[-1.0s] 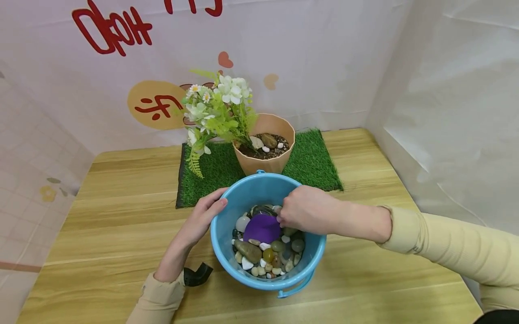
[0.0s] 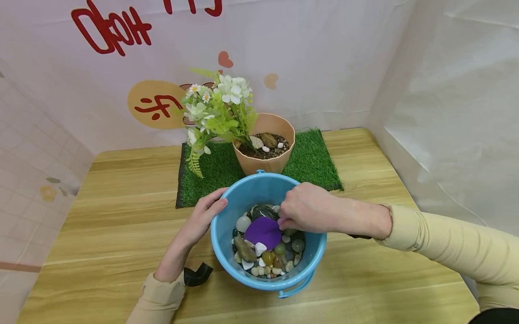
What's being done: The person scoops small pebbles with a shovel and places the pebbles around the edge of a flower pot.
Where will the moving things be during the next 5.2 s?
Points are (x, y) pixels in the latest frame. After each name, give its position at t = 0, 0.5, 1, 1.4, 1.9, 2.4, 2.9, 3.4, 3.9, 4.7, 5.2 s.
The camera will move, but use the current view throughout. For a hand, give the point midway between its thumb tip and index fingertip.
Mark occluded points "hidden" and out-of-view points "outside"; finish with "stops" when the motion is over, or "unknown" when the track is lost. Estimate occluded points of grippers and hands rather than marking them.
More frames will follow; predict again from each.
purple shovel with pink handle: (266, 231) (265, 234) (264, 233) (269, 233) (271, 234) (270, 240) (269, 242) (268, 239) (274, 228) (290, 171) (291, 145)
large olive-brown stone: (245, 250) (241, 254) (240, 254) (245, 259) (248, 260) (249, 257) (248, 257) (243, 253) (247, 238) (263, 171) (267, 143)
right hand: (288, 228) (289, 230) (289, 229) (291, 230) (292, 229) (290, 235) (288, 237) (286, 233) (293, 224) (312, 172) (311, 148)

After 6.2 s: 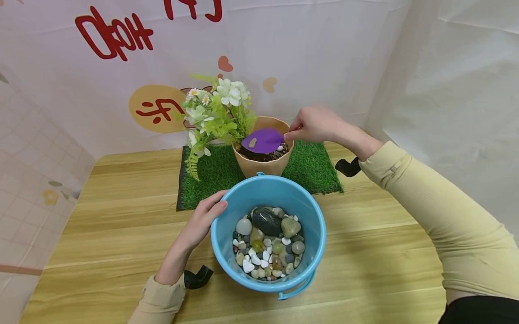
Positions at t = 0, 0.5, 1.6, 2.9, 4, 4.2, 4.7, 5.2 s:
purple shovel with pink handle: (267, 141) (266, 143) (271, 144) (276, 196) (262, 234) (262, 234) (262, 235) (264, 240)
right hand: (288, 142) (288, 142) (294, 141) (311, 198) (289, 234) (290, 233) (288, 235) (285, 238)

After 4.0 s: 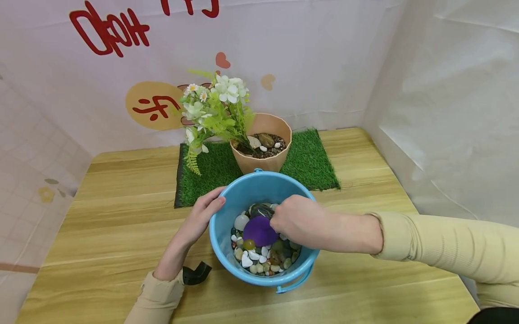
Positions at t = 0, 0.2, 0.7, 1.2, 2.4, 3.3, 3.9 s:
purple shovel with pink handle: (261, 230) (261, 231) (261, 231) (263, 236) (265, 239) (266, 242) (266, 225)
scoop of white and yellow pebbles: hidden hidden hidden (252, 250) (253, 251) (251, 252) (250, 235)
right hand: (287, 230) (289, 229) (287, 231) (284, 234) (283, 235) (285, 234) (289, 219)

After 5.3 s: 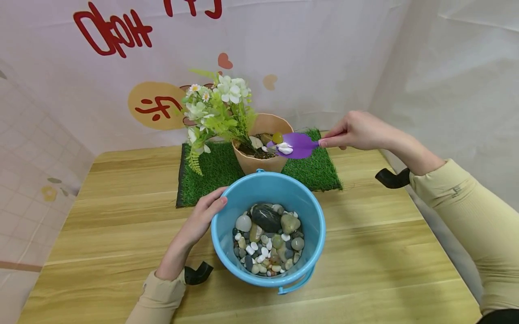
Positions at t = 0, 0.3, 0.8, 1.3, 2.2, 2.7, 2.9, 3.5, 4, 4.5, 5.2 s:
purple shovel with pink handle: (300, 145) (299, 138) (296, 135) (293, 127) (291, 137) (281, 176) (277, 193) (275, 223) (260, 233) stops
scoop of white and yellow pebbles: (281, 145) (282, 138) (281, 139) (271, 153) hidden hidden hidden hidden hidden hidden hidden
right hand: (323, 147) (321, 139) (317, 134) (314, 125) (317, 138) (311, 178) (310, 194) (299, 223) (284, 228) (284, 229) (281, 233)

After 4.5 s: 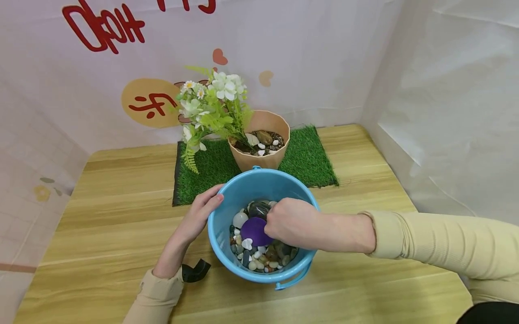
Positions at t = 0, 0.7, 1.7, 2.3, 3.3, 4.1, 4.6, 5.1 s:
purple shovel with pink handle: (257, 231) (259, 234) (257, 232) (258, 233) (274, 205) (298, 154) (302, 136) (301, 128)
scoop of white, tan and gray pebbles: hidden (245, 246) (240, 241) (240, 243) (248, 213) (273, 152) (280, 135) (282, 131)
right hand: (281, 226) (279, 230) (277, 228) (281, 225) (298, 201) (322, 155) (323, 136) (321, 129)

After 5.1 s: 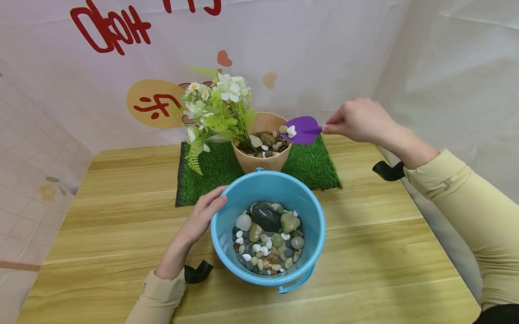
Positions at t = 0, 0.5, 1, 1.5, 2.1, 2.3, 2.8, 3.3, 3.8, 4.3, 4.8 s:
purple shovel with pink handle: (305, 130) (304, 123) (304, 124) (312, 129) (330, 154) (334, 165) (338, 181) (338, 193) (335, 199) stops
scoop of white, tan and gray pebbles: (286, 133) (277, 148) stops
right hand: (325, 131) (325, 125) (326, 127) (334, 134) (354, 162) (357, 173) (359, 191) (358, 207) (350, 220) (345, 222) (344, 214)

